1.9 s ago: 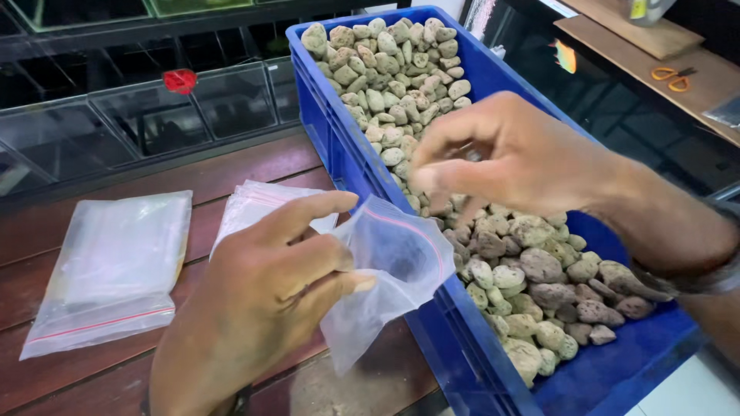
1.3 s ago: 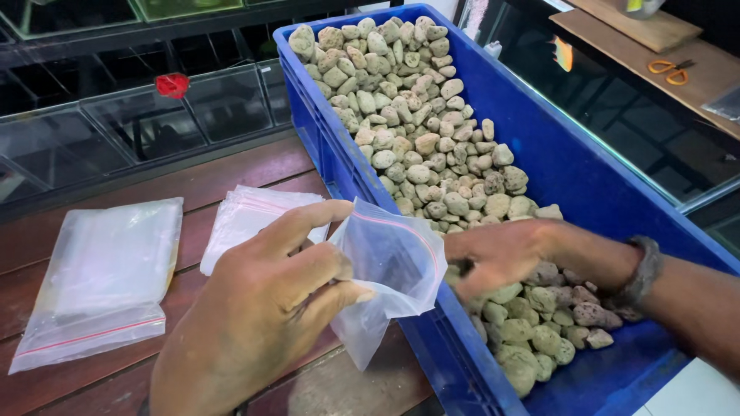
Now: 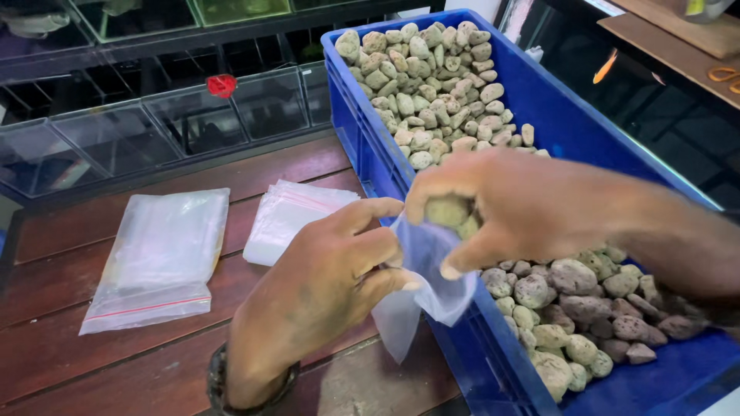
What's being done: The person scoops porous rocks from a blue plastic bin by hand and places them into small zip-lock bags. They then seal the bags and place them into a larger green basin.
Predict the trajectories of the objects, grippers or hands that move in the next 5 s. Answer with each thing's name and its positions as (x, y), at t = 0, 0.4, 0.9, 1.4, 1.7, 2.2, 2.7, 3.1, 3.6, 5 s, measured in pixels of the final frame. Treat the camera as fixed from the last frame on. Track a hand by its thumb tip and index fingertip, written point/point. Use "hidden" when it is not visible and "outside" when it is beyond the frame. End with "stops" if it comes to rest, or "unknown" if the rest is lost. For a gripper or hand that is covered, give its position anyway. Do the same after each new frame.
clear zip-lock bag: (421, 282) (403, 292) (418, 271) (425, 271) (424, 271) (412, 280) (398, 290) (407, 273) (414, 272) (389, 290)
handful of porous rocks: (452, 214) (406, 225) hidden hidden hidden hidden hidden hidden hidden hidden
handful of porous rocks: hidden hidden hidden hidden hidden (510, 241) (393, 251) hidden hidden hidden
left hand: (415, 278)/(387, 270) (408, 273)/(384, 261) (399, 276)/(376, 278) (407, 278)/(380, 277) (406, 280)/(377, 280) (400, 280)/(366, 279) (397, 272)/(365, 274) (395, 279)/(363, 276) (395, 282)/(371, 281) (382, 277)/(350, 278)
right hand: (444, 275)/(419, 237) (393, 246)/(372, 219) (493, 313)/(456, 255) (476, 322)/(455, 272) (476, 323)/(459, 269) (497, 262)/(487, 254) (402, 251)/(381, 217) (500, 303)/(471, 270) (501, 328)/(482, 321) (479, 292)/(460, 237)

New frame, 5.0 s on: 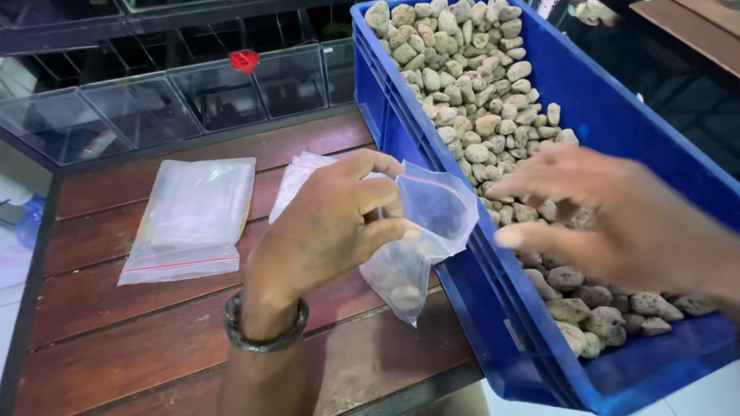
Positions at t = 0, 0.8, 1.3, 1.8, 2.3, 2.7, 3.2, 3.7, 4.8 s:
clear zip-lock bag: (419, 240) (336, 267) (248, 341) (256, 332) (239, 343) stops
left hand: (413, 229)/(383, 228) (288, 258)/(246, 250) (202, 313)/(186, 262) (202, 308)/(195, 303) (211, 309)/(205, 296) (215, 304)/(207, 288) (218, 312)/(207, 291) (185, 318)/(185, 308) (195, 332)/(174, 292)
right hand: (505, 248)/(486, 198) (408, 242)/(413, 243) (313, 290)/(315, 281) (299, 279)/(301, 273) (243, 307)/(230, 293) (230, 320)/(212, 299) (240, 305)/(231, 298) (236, 298)/(224, 298) (217, 312)/(235, 309)

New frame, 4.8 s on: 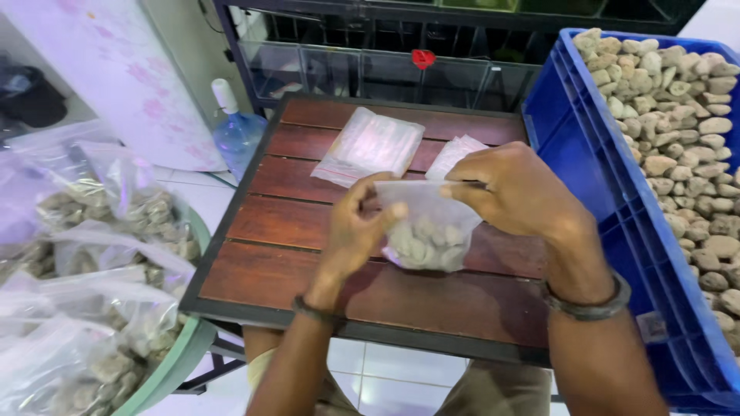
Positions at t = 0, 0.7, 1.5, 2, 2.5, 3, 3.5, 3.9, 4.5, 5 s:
clear zip-lock bag: (428, 226) (380, 245) (123, 182) (159, 209) (162, 219) (162, 219) (149, 312) (149, 312) (149, 312) hidden
clear zip-lock bag: hidden hidden hidden hidden hidden hidden (468, 174) (468, 174) (450, 211) (503, 146)
left hand: (407, 206)/(389, 181) (333, 295)/(352, 252) (114, 206)/(130, 209) (178, 247)/(137, 222) (202, 250)/(160, 237) (183, 253)/(134, 230) (336, 247)/(335, 232) (449, 221)/(445, 206) (434, 185)/(443, 199) (426, 182)/(430, 191)
right hand: (444, 191)/(454, 194) (396, 190)/(423, 214) (137, 141)/(153, 154) (157, 187)/(177, 194) (144, 218)/(159, 213) (160, 195)/(182, 188) (402, 168)/(406, 163) (513, 187)/(510, 189) (466, 207)/(473, 193) (517, 172)/(520, 176)

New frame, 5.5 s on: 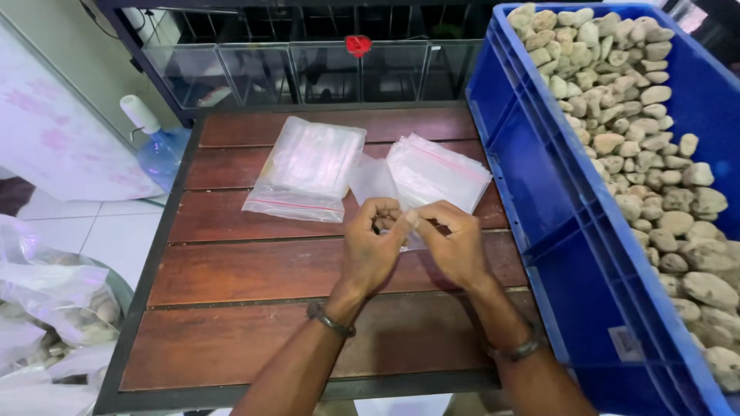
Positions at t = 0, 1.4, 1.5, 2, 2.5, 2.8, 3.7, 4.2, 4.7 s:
clear zip-lock bag: (379, 191) (405, 209) (408, 203) (526, 291) (589, 280) (589, 166) (591, 183) (586, 184) (592, 193)
handful of porous rocks: hidden hidden hidden hidden hidden hidden hidden (583, 152) (612, 125)
left hand: (411, 213)/(399, 208) (407, 216)/(395, 215) (417, 222)/(410, 214) (466, 325)/(454, 305) (527, 277)/(501, 259) (537, 187)/(512, 181) (542, 204)/(508, 194) (547, 206)/(510, 197) (570, 188)/(540, 177)
right hand: (410, 215)/(407, 214) (440, 214)/(429, 212) (436, 225)/(424, 213) (579, 277)/(552, 269) (699, 225)/(676, 227) (601, 188)/(598, 134) (533, 156)/(543, 137) (574, 168)/(569, 154) (613, 151)/(576, 152)

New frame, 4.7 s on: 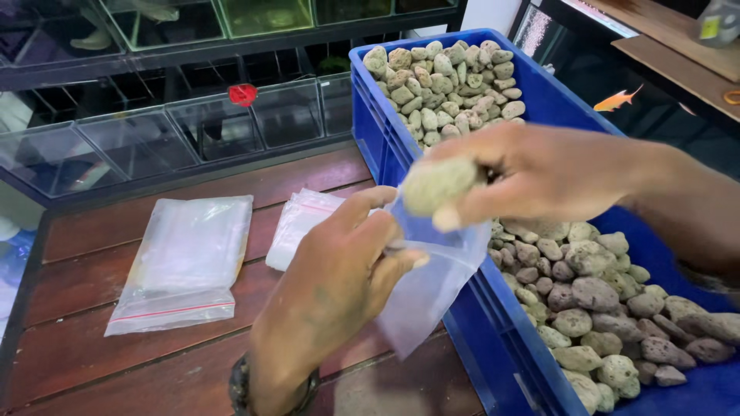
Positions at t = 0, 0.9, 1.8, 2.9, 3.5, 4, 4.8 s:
clear zip-lock bag: (428, 275) (435, 273) (440, 258) (429, 270) (419, 267) (431, 268) (426, 273)
handful of porous rocks: hidden hidden (455, 204) (453, 159) hidden hidden hidden
left hand: (419, 257)/(388, 252) (427, 262)/(396, 265) (419, 266)/(396, 264) (422, 260)/(402, 255) (413, 266)/(386, 262) (416, 273)/(387, 271) (412, 273)/(392, 269)
right hand: (444, 216)/(420, 213) (438, 141)/(420, 177) (452, 240)/(466, 211) (421, 167)/(418, 168) (473, 150)/(452, 161) (443, 230)/(444, 203) (471, 230)/(455, 227)

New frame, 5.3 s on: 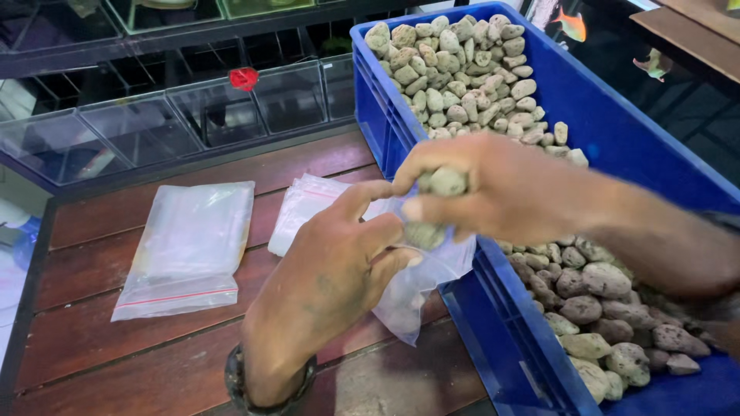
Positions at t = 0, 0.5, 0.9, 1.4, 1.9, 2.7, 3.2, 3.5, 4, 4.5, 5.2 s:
clear zip-lock bag: (419, 272) (411, 277) (387, 275) (363, 307) outside outside outside outside outside outside hidden
handful of porous rocks: (437, 199) (414, 240) hidden hidden hidden hidden hidden hidden hidden hidden hidden
left hand: (414, 254)/(410, 233) (404, 250)/(382, 254) (367, 197)/(368, 175) (307, 260)/(315, 265) (175, 407)/(186, 398) (222, 415)/(202, 387) (226, 414)/(209, 375) outside/(201, 392) outside/(168, 395) outside outside
right hand: (409, 208)/(407, 208) (422, 236)/(404, 224) (430, 281)/(442, 281) (441, 291)/(450, 297) (339, 406)/(336, 376) outside/(232, 411) outside/(246, 402) (268, 393)/(271, 379) (312, 367)/(329, 357) outside unknown

